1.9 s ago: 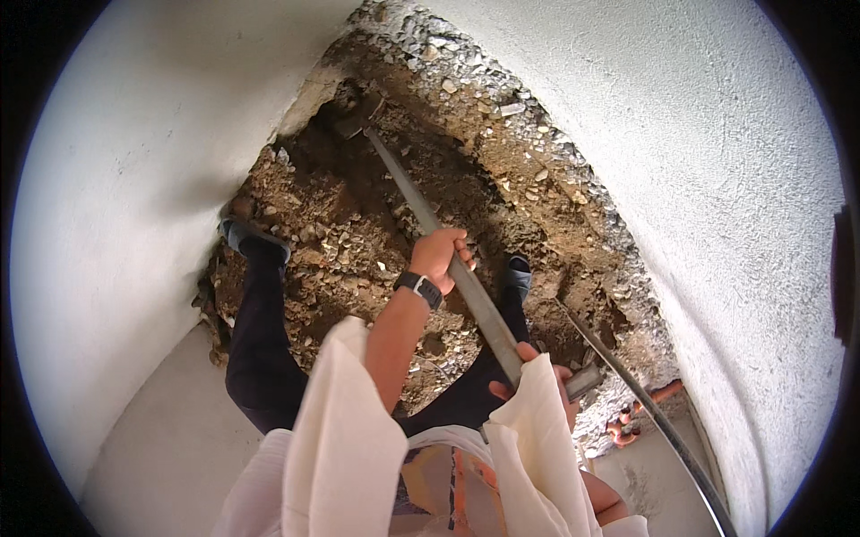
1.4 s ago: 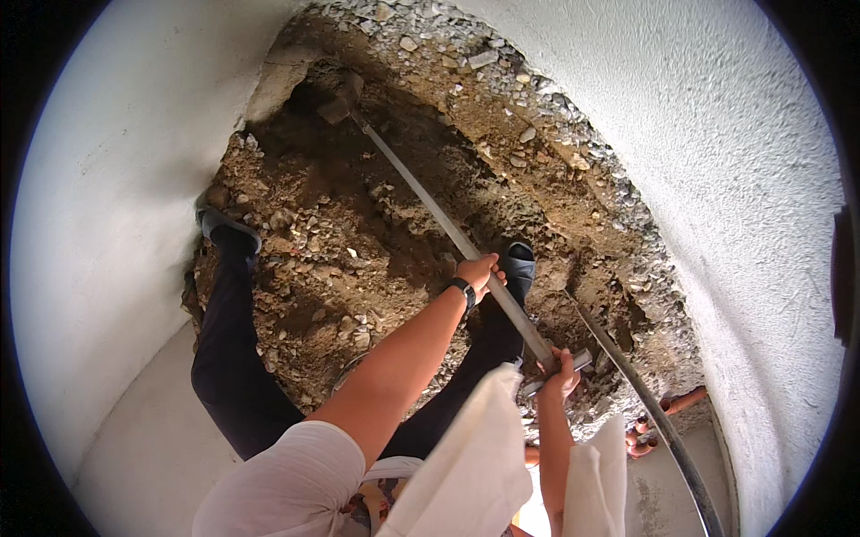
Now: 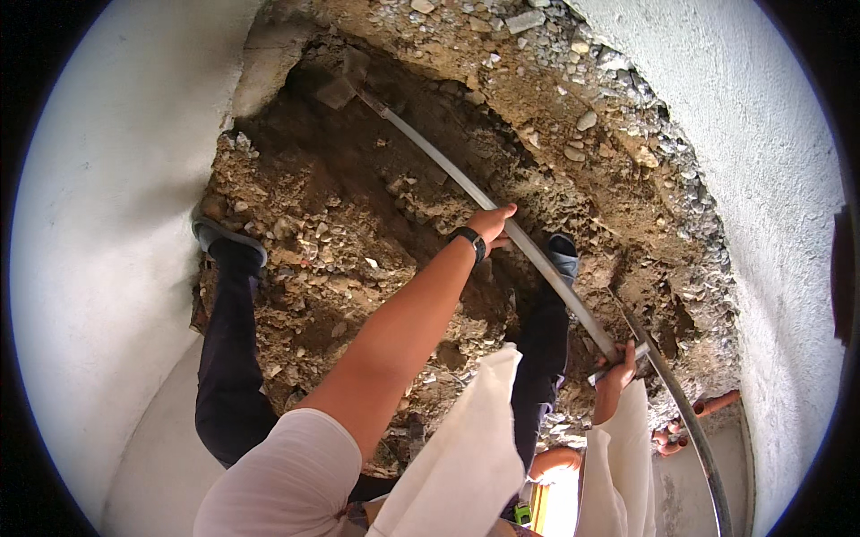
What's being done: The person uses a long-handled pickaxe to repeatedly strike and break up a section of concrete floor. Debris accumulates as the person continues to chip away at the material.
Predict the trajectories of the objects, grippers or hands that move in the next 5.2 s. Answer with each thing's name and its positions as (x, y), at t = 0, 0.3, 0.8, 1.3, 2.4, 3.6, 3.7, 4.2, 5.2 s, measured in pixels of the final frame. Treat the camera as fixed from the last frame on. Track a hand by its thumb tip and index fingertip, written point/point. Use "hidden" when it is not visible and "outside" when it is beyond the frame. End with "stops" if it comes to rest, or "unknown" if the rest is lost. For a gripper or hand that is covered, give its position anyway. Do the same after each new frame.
metal shovel with T-handle: (473, 192) (433, 201) (448, 207) (444, 201) (475, 191) (566, 356) (579, 356) (344, 451) outside
left hand: (510, 202)/(500, 212) (423, 160)/(433, 161) (439, 165)/(447, 166) (438, 157)/(448, 161) (456, 157)/(463, 160) (590, 339)/(589, 355) (606, 336)/(606, 355) (385, 451)/(401, 463) outside
right hand: (635, 346)/(620, 349) (606, 407)/(607, 402) (599, 402)/(591, 401) (593, 393)/(597, 390) (655, 367)/(646, 370) (693, 517)/(682, 517) (707, 514)/(697, 511) (743, 528)/(735, 525) unknown

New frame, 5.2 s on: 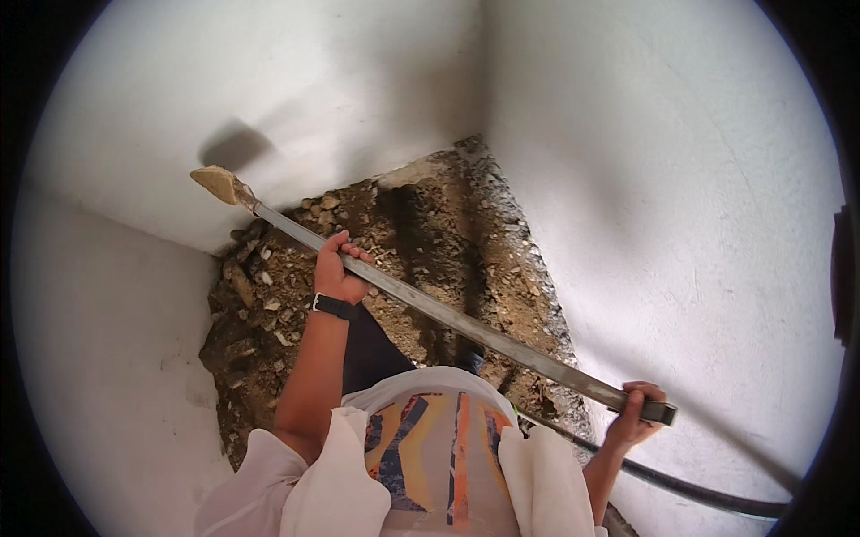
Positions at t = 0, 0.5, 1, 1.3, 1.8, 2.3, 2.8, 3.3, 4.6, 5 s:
metal shovel with T-handle: (357, 266) (476, 284) (446, 245) (442, 247) (441, 271) (432, 231) (400, 201) (423, 201) (418, 206) (386, 162)
left hand: (344, 232)/(341, 248) (491, 260)/(493, 266) (461, 233)/(466, 240) (450, 236)/(450, 242) (445, 263)/(443, 271) (440, 222)/(448, 228) (429, 225)/(418, 208) (451, 200)/(442, 203) (444, 203)/(434, 206) (422, 166)/(417, 170)
right hand: (634, 391)/(639, 392) (732, 506)/(735, 497) (504, 360)/(518, 349) (479, 347)/(465, 329) (481, 386)/(477, 382) (471, 301)/(469, 298) (448, 254)/(442, 232) (454, 251)/(448, 212) (448, 259)/(442, 228) (358, 136)/(363, 117)

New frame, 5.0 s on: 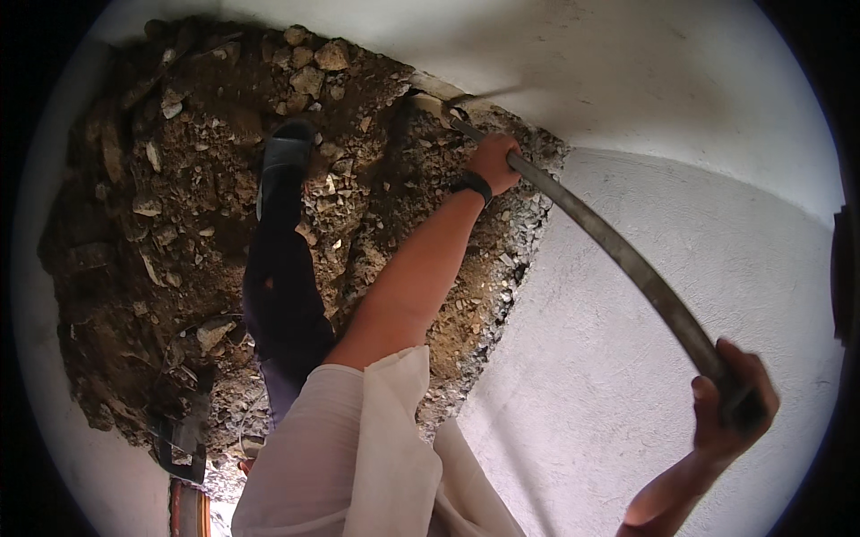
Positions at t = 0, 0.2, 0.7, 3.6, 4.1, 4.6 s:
metal shovel with T-handle: (540, 180) (494, 221) (538, 177) (534, 204) (542, 248) (577, 377)
left hand: (522, 161)/(510, 156) (496, 192)/(487, 182) (527, 158)/(506, 152) (533, 217)/(519, 203) (527, 258)/(518, 247) (488, 308)/(482, 280)
right hand: (688, 383)/(719, 353) (582, 435)/(602, 431) (728, 359)/(737, 363) unknown

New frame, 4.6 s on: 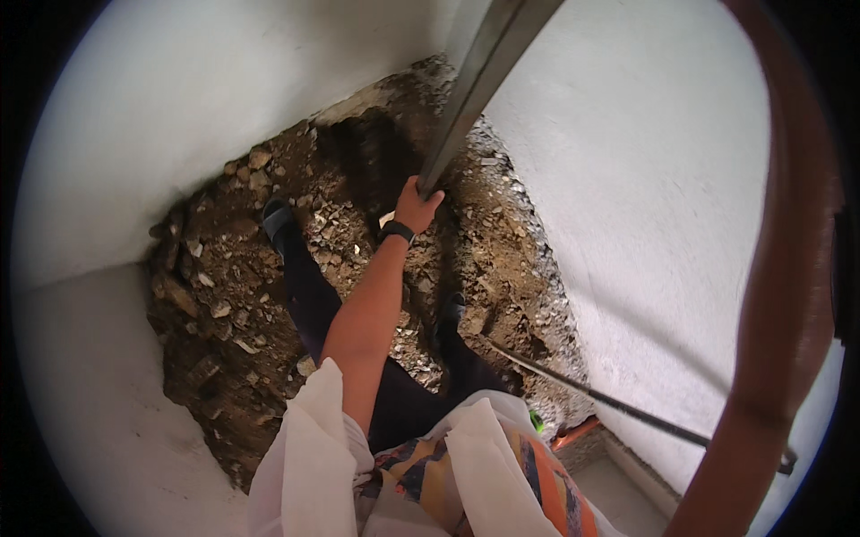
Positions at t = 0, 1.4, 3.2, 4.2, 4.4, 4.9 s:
metal shovel with T-handle: (441, 154) (500, 160) hidden (421, 240) (357, 200) (309, 117)
long dark steel digging bar: (602, 399) (642, 388) (611, 512) stops
left hand: (445, 194)/(431, 183) (558, 51)/(535, 62) (459, 50)/(453, 41) (337, 211)/(350, 205) (240, 163)/(262, 159) (254, 56)/(259, 64)
right hand: outside (651, 401)/(642, 404) (557, 413)/(554, 409) unknown

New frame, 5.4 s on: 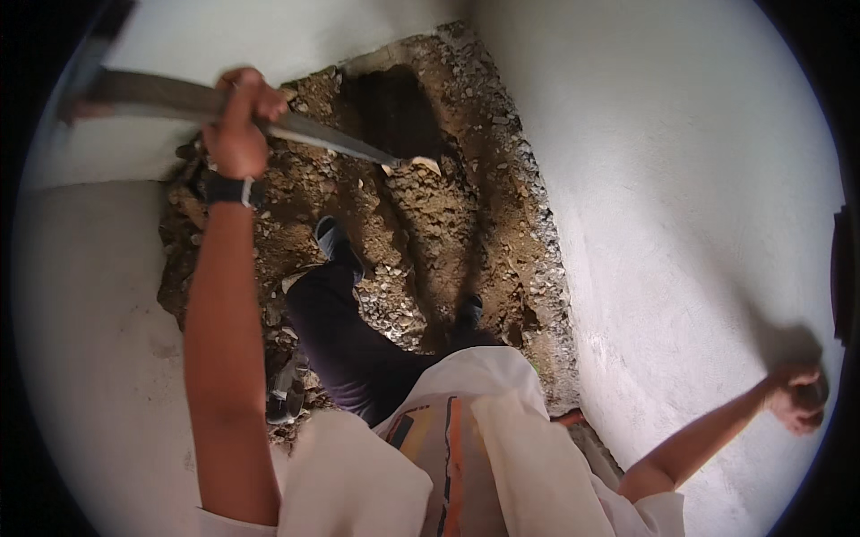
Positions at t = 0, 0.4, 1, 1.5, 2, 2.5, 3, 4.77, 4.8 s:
metal shovel with T-handle: (279, 124) (423, 275) (550, 395) (581, 403) (612, 436) (569, 383) (575, 400) (578, 332) (583, 328)
left hand: (250, 76)/(254, 79) (450, 252)/(446, 245) (544, 348)/(547, 334) (551, 322)/(547, 311) (591, 378)/(585, 374) (554, 332)/(546, 326) (565, 344)/(559, 338) (570, 285)/(561, 283) (574, 284)/(565, 283)

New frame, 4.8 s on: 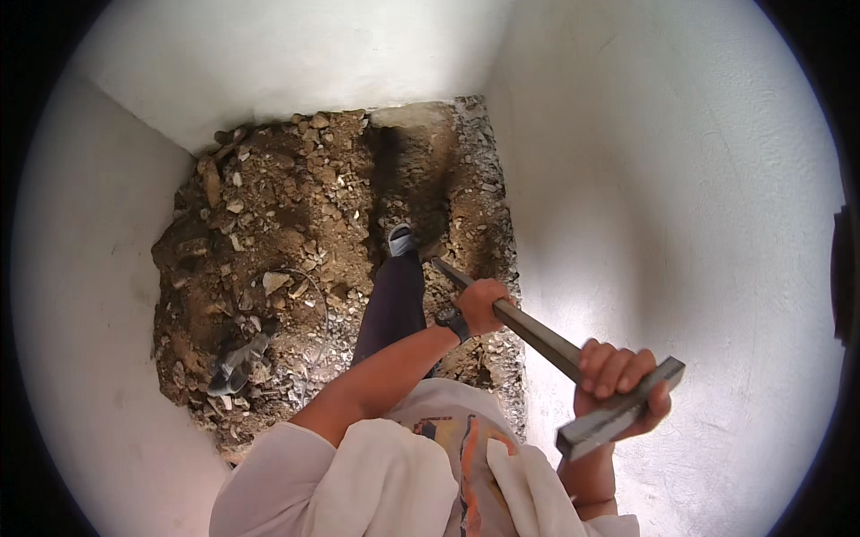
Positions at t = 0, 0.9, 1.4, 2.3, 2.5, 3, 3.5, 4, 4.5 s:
metal shovel with T-handle: (505, 311) (522, 304) (501, 375) (510, 334) (489, 346) (488, 352) (460, 352) (450, 382) (415, 328)
left hand: (513, 302)/(504, 299) (515, 315)/(515, 306) (482, 383)/(498, 368) (492, 341)/(498, 331) (475, 353)/(487, 350) (471, 337)/(462, 334) (461, 333)/(456, 342) (462, 395)/(461, 399) (461, 355)/(460, 361)
right hand: (669, 384)/(628, 388) (670, 382)/(634, 382) (595, 481)/(573, 478) (607, 418)/(583, 408) (576, 433)/(558, 433) (556, 442)/(536, 450) (520, 464)/(508, 473) (501, 513)/(489, 523) (551, 470)/(540, 480)

